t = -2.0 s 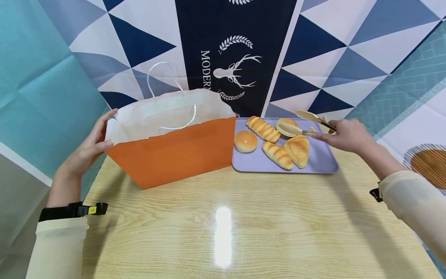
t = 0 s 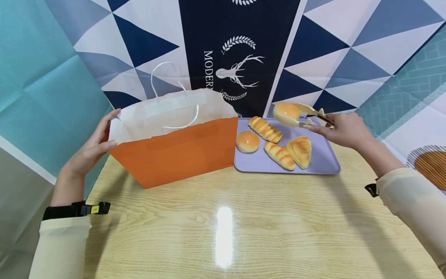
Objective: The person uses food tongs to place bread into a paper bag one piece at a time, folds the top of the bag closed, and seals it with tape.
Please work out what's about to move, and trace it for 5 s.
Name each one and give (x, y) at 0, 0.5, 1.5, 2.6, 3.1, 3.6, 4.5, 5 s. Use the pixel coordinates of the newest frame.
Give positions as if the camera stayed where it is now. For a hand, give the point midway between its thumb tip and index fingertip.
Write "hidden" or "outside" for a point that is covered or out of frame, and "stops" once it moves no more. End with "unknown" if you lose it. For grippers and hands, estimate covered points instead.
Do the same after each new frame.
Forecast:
cream-tipped metal tongs: (309, 119) (302, 100) (256, 92) (246, 94) (277, 94) (286, 117) (269, 142) (269, 146)
round golden bun: (286, 113) (270, 92) (219, 84) (212, 118) stops
right hand: (327, 130) (316, 106) (273, 104) (264, 108) (295, 109) (301, 129) (285, 149) (285, 155)

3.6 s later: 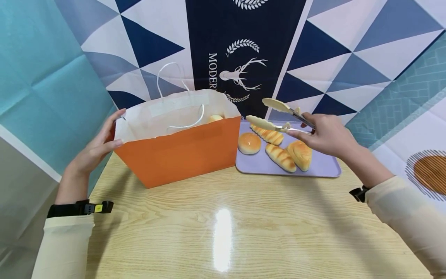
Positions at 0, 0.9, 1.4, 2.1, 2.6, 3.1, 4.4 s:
cream-tipped metal tongs: (289, 119) (271, 143) (271, 148) (271, 146) (279, 130) (281, 104) (229, 101)
round golden bun: (249, 143) (249, 143) (250, 143) (251, 142) (256, 121) (251, 91) (204, 112)
right hand: (303, 131) (287, 151) (286, 156) (287, 154) (295, 138) (296, 115) (245, 107)

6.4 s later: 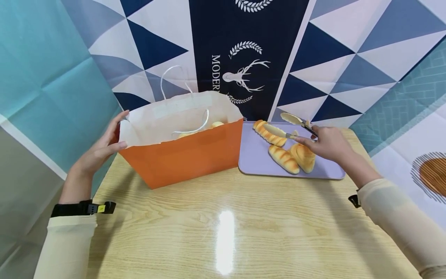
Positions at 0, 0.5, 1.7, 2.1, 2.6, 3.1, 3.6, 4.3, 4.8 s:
cream-tipped metal tongs: (296, 129) (292, 140) (290, 140) (291, 134) (291, 120) (286, 106) (277, 97) (251, 99) (240, 104)
long ridged bread: (270, 134) (270, 134) (271, 132) (272, 127) (269, 111) (258, 96) (243, 85) (211, 91) (204, 98)
right hand: (313, 141) (308, 149) (307, 149) (308, 144) (309, 131) (302, 117) (292, 108) (267, 109) (255, 110)

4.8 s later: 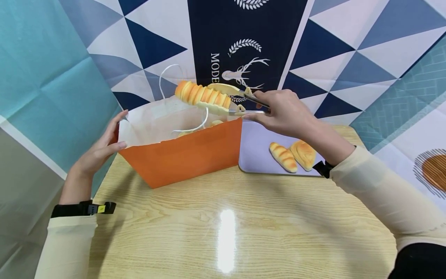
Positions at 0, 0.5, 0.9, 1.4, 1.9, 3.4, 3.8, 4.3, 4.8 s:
cream-tipped metal tongs: (239, 102) (244, 99) (269, 96) (295, 124) (293, 150) (297, 153) (298, 134) (284, 105) (257, 89)
long ridged bread: (203, 97) (186, 134) stops
striped oval bread: (283, 157) (283, 157) (283, 157) (283, 157) (283, 157) (284, 151) (280, 130) (262, 102) (234, 88)
right hand: (255, 108) (259, 106) (285, 110) (309, 135) (311, 161) (315, 164) (314, 146) (301, 118) (276, 101)

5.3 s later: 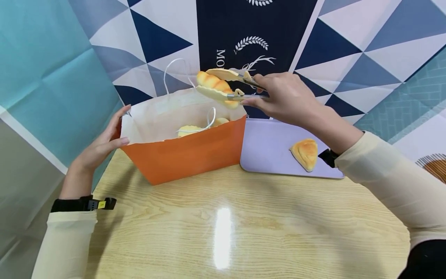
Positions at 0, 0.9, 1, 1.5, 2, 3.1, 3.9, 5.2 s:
cream-tipped metal tongs: (237, 85) (265, 88) (275, 90) (308, 116) (324, 139) (324, 156) (319, 155) (297, 96)
striped oval bread: (217, 87) (204, 124) stops
triangular bread: (306, 153) (306, 153) (306, 153) (306, 153) (306, 153) (306, 153) (303, 149) (274, 89)
right hand: (256, 96) (282, 101) (292, 105) (324, 129) (340, 152) (344, 170) (333, 167) (313, 113)

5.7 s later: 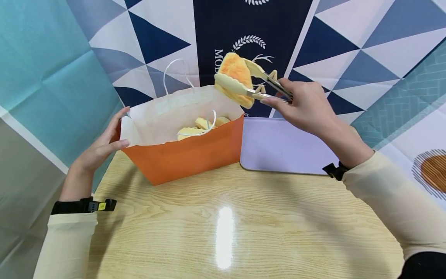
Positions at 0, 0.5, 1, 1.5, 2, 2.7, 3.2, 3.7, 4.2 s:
cream-tipped metal tongs: hidden (225, 89) (198, 101) (193, 103) (213, 103) (286, 101) (338, 119) (365, 142) (369, 154)
triangular bread: hidden (200, 86) (176, 101) (164, 129) (167, 145) stops

